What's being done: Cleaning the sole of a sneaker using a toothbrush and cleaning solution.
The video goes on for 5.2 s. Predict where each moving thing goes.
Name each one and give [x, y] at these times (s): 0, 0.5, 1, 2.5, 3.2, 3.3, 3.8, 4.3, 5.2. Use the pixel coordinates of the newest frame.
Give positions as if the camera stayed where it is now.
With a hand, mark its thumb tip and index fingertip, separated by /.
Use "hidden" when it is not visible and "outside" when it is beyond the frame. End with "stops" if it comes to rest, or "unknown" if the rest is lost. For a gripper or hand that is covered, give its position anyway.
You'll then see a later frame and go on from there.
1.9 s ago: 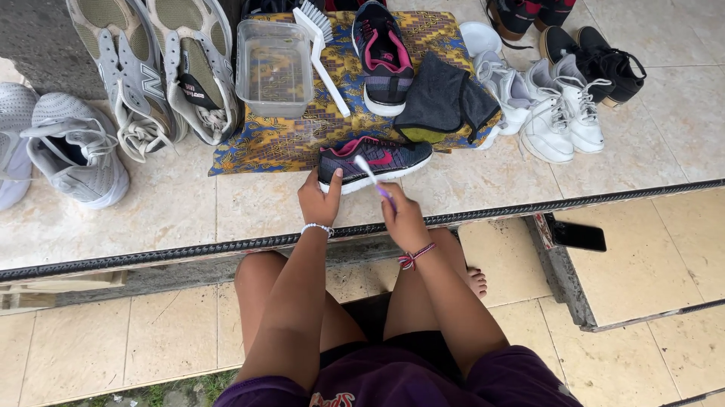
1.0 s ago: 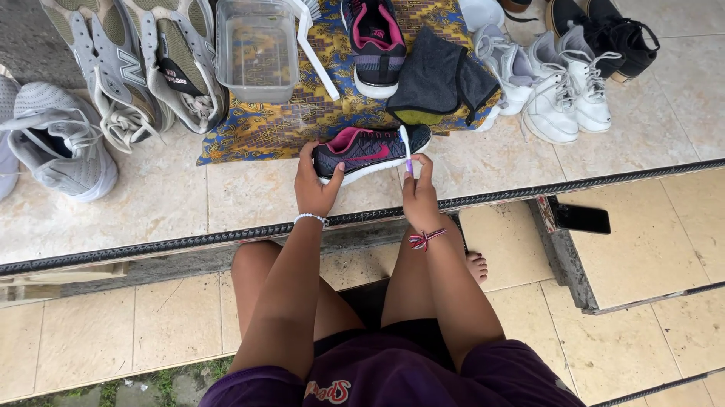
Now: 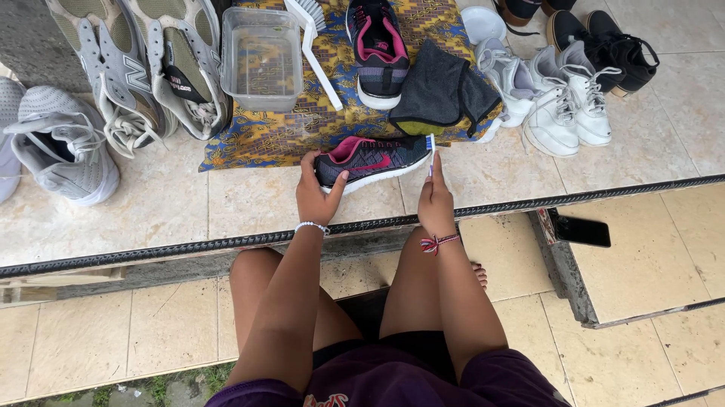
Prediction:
dark gray and pink sneaker: [373, 161] [373, 160] [373, 161] [378, 167] [379, 169] [380, 171] [388, 171] [386, 170] [383, 166]
purple and white toothbrush: [432, 163] [403, 176] [415, 166] [394, 172] [384, 171] [381, 176] [397, 158] [391, 176] [362, 194]
left hand: [346, 172]/[320, 154] [346, 172]/[320, 155] [350, 175]/[322, 153] [358, 185]/[351, 161] [361, 189]/[348, 170] [348, 179]/[348, 171] [355, 199]/[352, 193] [362, 192]/[336, 160] [360, 192]/[332, 156]
right hand: [428, 186]/[435, 152] [407, 200]/[407, 164] [414, 186]/[417, 152] [394, 192]/[386, 160] [390, 186]/[378, 157] [387, 193]/[376, 163] [403, 178]/[394, 146] [395, 196]/[388, 161] [377, 210]/[359, 186]

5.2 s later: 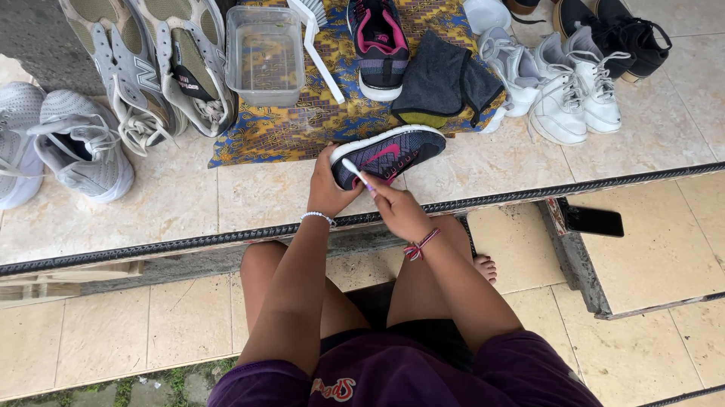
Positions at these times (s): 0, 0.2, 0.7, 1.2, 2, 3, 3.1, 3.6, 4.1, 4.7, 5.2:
purple and white toothbrush: [366, 182] [387, 161] [389, 168] [428, 153] [389, 168] [394, 153] [392, 152] [389, 149] [393, 158] [417, 150] [379, 175]
left hand: [364, 182]/[336, 147] [366, 183]/[337, 150] [367, 181]/[339, 145] [362, 173]/[344, 142] [352, 163]/[340, 140] [363, 171]/[336, 143] [364, 172]/[336, 142] [360, 171]/[336, 140] stops
right hand: [381, 198]/[362, 175] [396, 179]/[384, 154] [393, 187]/[387, 155] [428, 170]/[432, 141] [400, 183]/[386, 165] [401, 167]/[389, 146] [400, 167]/[387, 147] [396, 166]/[385, 146] [401, 170]/[390, 150] [422, 167]/[420, 144] [389, 191]/[378, 169]

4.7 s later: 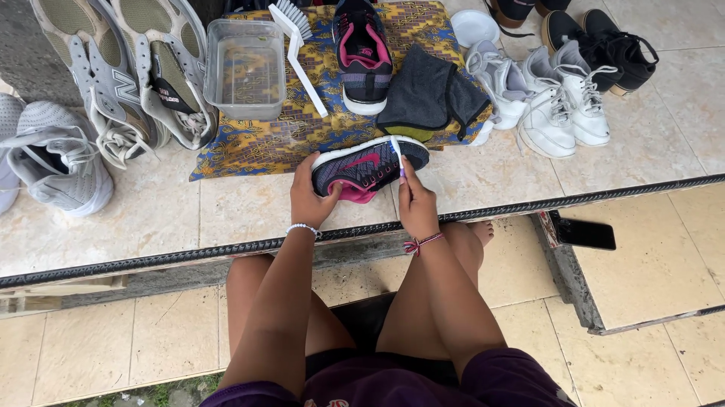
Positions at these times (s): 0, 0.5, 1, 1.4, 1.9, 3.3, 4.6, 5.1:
purple and white toothbrush: [401, 166] [362, 191] [364, 182] [382, 174] [408, 164] [380, 172] [266, 76] [302, 94]
right hand: [406, 184]/[404, 161] [373, 208]/[361, 185] [375, 201]/[366, 176] [387, 192]/[384, 167] [409, 185]/[410, 160] [383, 188]/[375, 164] [296, 91]/[278, 81] [321, 107]/[313, 95]

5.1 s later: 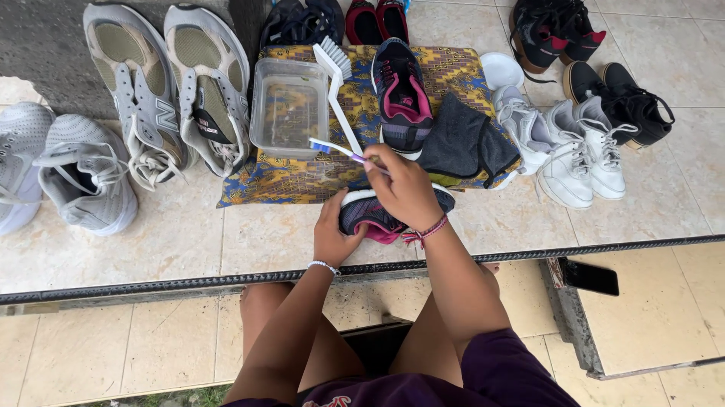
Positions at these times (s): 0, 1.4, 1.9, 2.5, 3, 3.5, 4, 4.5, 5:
purple and white toothbrush: [350, 155] [389, 233] [412, 219] [383, 229] [383, 239] [412, 222] [417, 214] [424, 213] [434, 206]
right hand: [368, 169]/[361, 157] [396, 243]/[403, 245] [419, 230]/[424, 233] [395, 236]/[403, 237] [389, 245]/[393, 246] [414, 238]/[413, 221] [418, 232]/[419, 212] [422, 233]/[425, 209] [435, 224]/[438, 202]

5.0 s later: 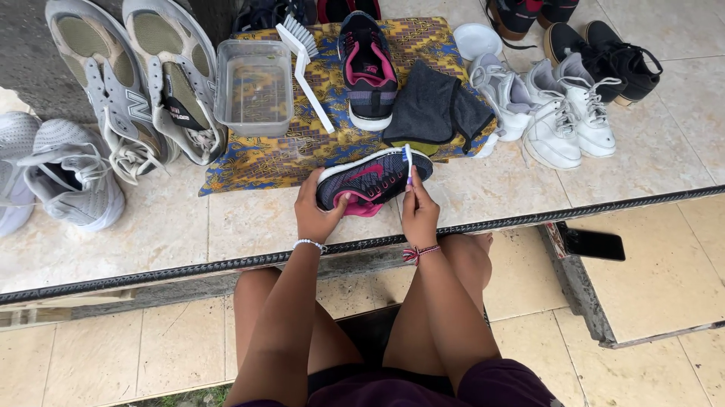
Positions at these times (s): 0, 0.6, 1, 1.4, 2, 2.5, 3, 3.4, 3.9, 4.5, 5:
purple and white toothbrush: [410, 174] [378, 194] [373, 195] [389, 188] [374, 202] [385, 188] [388, 187] [393, 185] [406, 175] [412, 176] [386, 189]
right hand: [413, 192]/[413, 169] [386, 209]/[375, 190] [383, 213]/[376, 188] [396, 208]/[391, 180] [380, 220]/[371, 194] [389, 204]/[383, 177] [397, 200]/[387, 177] [400, 199]/[392, 175] [412, 191]/[407, 166] [416, 196]/[413, 166] [392, 205]/[386, 179]

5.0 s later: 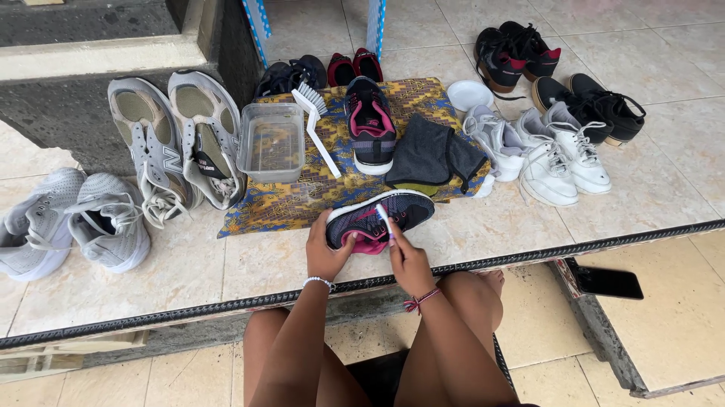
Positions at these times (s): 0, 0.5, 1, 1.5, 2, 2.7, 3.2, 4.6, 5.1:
purple and white toothbrush: [389, 230] [360, 249] [390, 233] [400, 223] [405, 220] [387, 230] [396, 223] [382, 230] [384, 232]
right hand: [395, 245]/[389, 220] [370, 263]/[356, 240] [400, 248]/[390, 225] [410, 239]/[401, 218] [414, 235]/[408, 214] [397, 246]/[387, 226] [403, 239]/[396, 218] [389, 242]/[377, 223] [395, 245]/[384, 226]

